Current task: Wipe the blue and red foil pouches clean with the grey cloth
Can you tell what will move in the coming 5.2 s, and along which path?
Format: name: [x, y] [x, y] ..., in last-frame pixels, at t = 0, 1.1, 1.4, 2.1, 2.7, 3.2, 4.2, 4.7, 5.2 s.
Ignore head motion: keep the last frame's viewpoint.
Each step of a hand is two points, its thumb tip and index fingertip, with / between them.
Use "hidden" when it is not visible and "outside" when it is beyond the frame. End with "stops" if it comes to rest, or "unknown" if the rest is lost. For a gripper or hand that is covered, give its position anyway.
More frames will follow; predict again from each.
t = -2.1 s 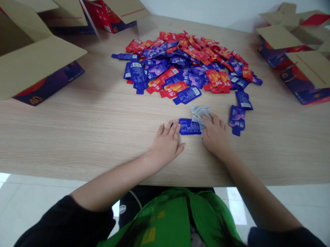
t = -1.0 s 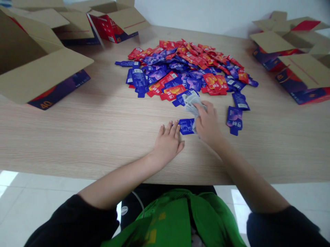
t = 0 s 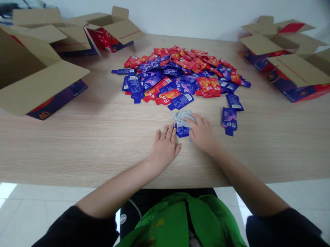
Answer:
grey cloth: [184, 119] [203, 99] [241, 121] [218, 94] [218, 93] [217, 93] [220, 97] [220, 98] [173, 117]
blue foil pouch: [184, 130] [182, 95] [183, 104] stops
red foil pouch: [205, 85] [205, 85] [205, 85] [205, 85] [206, 75] [209, 95] [180, 117] [193, 133] [196, 133]
blue foil pouch: [229, 119] [229, 119] [229, 119] [210, 94] stops
blue foil pouch: [234, 102] [234, 102] [234, 102] [231, 91] stops
left hand: [179, 144]/[175, 130] [184, 108]/[181, 97] [197, 118]/[201, 107] [210, 106]/[209, 99] [205, 83]/[206, 82] [206, 102]/[208, 102] [181, 131]/[178, 118] [179, 145]/[181, 129] [180, 145]/[178, 132]
right hand: [191, 130]/[184, 121] [207, 106]/[205, 95] [243, 125]/[242, 116] [217, 101]/[217, 95] [216, 100]/[216, 94] [217, 101]/[217, 95] [220, 104]/[220, 97] [224, 105]/[223, 97] [180, 126]/[174, 114]

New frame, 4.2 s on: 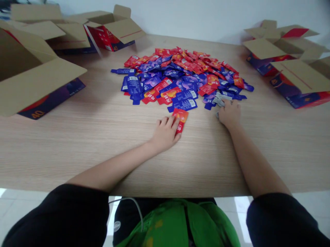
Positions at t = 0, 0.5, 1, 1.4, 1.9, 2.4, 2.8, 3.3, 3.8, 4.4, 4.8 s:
grey cloth: [222, 101] [222, 102] [173, 121] [205, 123] [175, 124] [206, 126] [180, 124] [194, 115] [203, 122] [173, 123] [209, 125]
red foil pouch: [179, 121] [192, 139] [195, 139] [188, 139] [195, 141] [190, 141] [187, 140] [186, 139] [186, 138] [193, 139] [187, 139]
left hand: [180, 135]/[178, 121] [178, 150]/[180, 133] [178, 150]/[177, 136] [178, 150]/[179, 133] [179, 152]/[178, 136] [179, 151]/[180, 135] [180, 152]/[179, 135] [180, 152]/[180, 135] [180, 152]/[181, 135] [180, 152]/[178, 137] [180, 152]/[180, 134]
right hand: [222, 108]/[222, 100] [225, 109]/[224, 100] [180, 130]/[173, 117] [207, 136]/[205, 124] [181, 137]/[175, 124] [211, 135]/[206, 122] [184, 136]/[180, 124] [200, 128]/[192, 116] [207, 135]/[203, 123] [180, 135]/[173, 124] [212, 136]/[208, 124]

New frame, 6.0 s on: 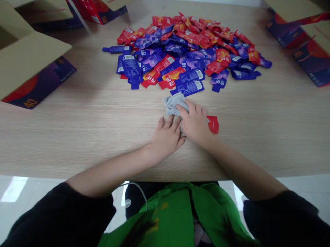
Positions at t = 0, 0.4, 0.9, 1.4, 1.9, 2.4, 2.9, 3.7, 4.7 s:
grey cloth: [176, 105] [220, 109] [189, 106] [204, 93] [217, 108] [187, 106] [212, 101] [219, 113] [208, 116]
red foil pouch: [206, 124] [202, 124] [194, 123] [198, 123] [201, 124] [194, 123] [200, 123] [202, 124] [201, 128]
left hand: [185, 137]/[182, 123] [185, 137]/[185, 120] [184, 137]/[184, 120] [185, 137]/[185, 120] [185, 136]/[185, 120] [185, 136]/[184, 120] [186, 137]/[185, 120] [189, 131]/[185, 119] [183, 133]/[191, 126]
right hand: [184, 118]/[177, 106] [223, 119]/[220, 107] [194, 120]/[191, 107] [208, 111]/[203, 95] [218, 121]/[217, 107] [192, 120]/[188, 106] [215, 115]/[209, 100] [223, 126]/[219, 112] [217, 130]/[209, 117]

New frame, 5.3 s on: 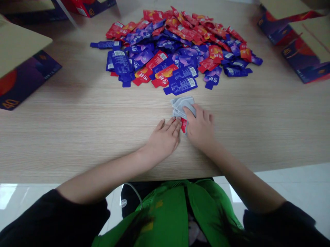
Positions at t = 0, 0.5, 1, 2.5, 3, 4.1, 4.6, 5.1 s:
grey cloth: [183, 108] [209, 109] [197, 111] [192, 109] [205, 101] [187, 111] [200, 106] [217, 111]
red foil pouch: [187, 126] [197, 125] [195, 125] [194, 125] [198, 123] [192, 126] [197, 123] [200, 123]
left hand: [178, 136]/[181, 124] [182, 140]/[182, 124] [184, 140]/[183, 123] [183, 140]/[184, 123] [184, 140]/[184, 123] [184, 141]/[184, 124] [188, 145]/[185, 123] [188, 145]/[185, 123]
right hand: [188, 122]/[184, 108] [213, 122]/[209, 106] [201, 127]/[198, 112] [196, 122]/[192, 111] [210, 118]/[203, 104] [194, 124]/[188, 113] [206, 120]/[199, 109] [219, 124]/[214, 112]

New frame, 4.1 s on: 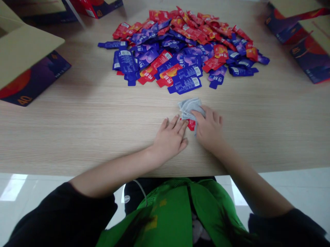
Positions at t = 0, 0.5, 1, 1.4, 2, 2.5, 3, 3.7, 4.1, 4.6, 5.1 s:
grey cloth: [190, 110] [203, 105] [221, 111] [195, 106] [222, 112] [206, 110] [197, 107] [211, 109] [197, 113] [215, 122] [188, 76]
red foil pouch: [195, 125] [200, 122] [203, 122] [198, 124] [203, 122] [200, 123] [197, 124] [202, 123] [196, 125] [192, 120] [171, 65]
left hand: [187, 139]/[187, 122] [191, 144]/[188, 122] [190, 144]/[188, 122] [191, 144]/[187, 123] [190, 144]/[187, 122] [189, 143]/[188, 122] [189, 142]/[187, 123] [189, 142]/[187, 121] [190, 142]/[187, 123] [196, 143]/[199, 126] [178, 85]/[173, 71]
right hand: [198, 123]/[192, 112] [210, 119]/[202, 108] [223, 123]/[218, 111] [205, 120]/[195, 107] [228, 121]/[219, 110] [209, 126]/[205, 112] [207, 122]/[198, 107] [215, 123]/[210, 108] [202, 127]/[195, 116] [221, 133]/[215, 121] [189, 83]/[186, 74]

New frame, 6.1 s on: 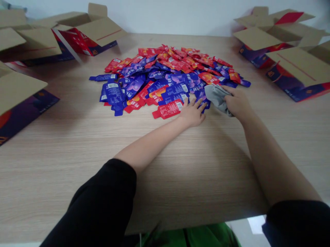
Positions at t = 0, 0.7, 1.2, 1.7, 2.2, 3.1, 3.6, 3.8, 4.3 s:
grey cloth: [219, 97] [186, 146] [193, 140] [182, 138] [164, 134] [155, 142] [198, 136] [172, 130] [198, 135]
blue foil pouch: [202, 100] [186, 152] [182, 154] [178, 156] [173, 156] [183, 156] [183, 154] [179, 155] [184, 153]
left hand: [205, 113]/[206, 103] [176, 172]/[182, 162] [170, 173]/[171, 155] [163, 171]/[168, 156] [167, 175]/[168, 157] [167, 172]/[166, 158] [167, 172]/[169, 155] [170, 175]/[168, 155] [167, 172]/[169, 155]
right hand: [227, 96]/[218, 87] [193, 165]/[187, 146] [199, 155]/[189, 129] [186, 154]/[181, 139] [174, 150]/[164, 134] [168, 153]/[158, 139] [206, 145]/[196, 129] [183, 145]/[172, 129] [203, 150]/[196, 134]

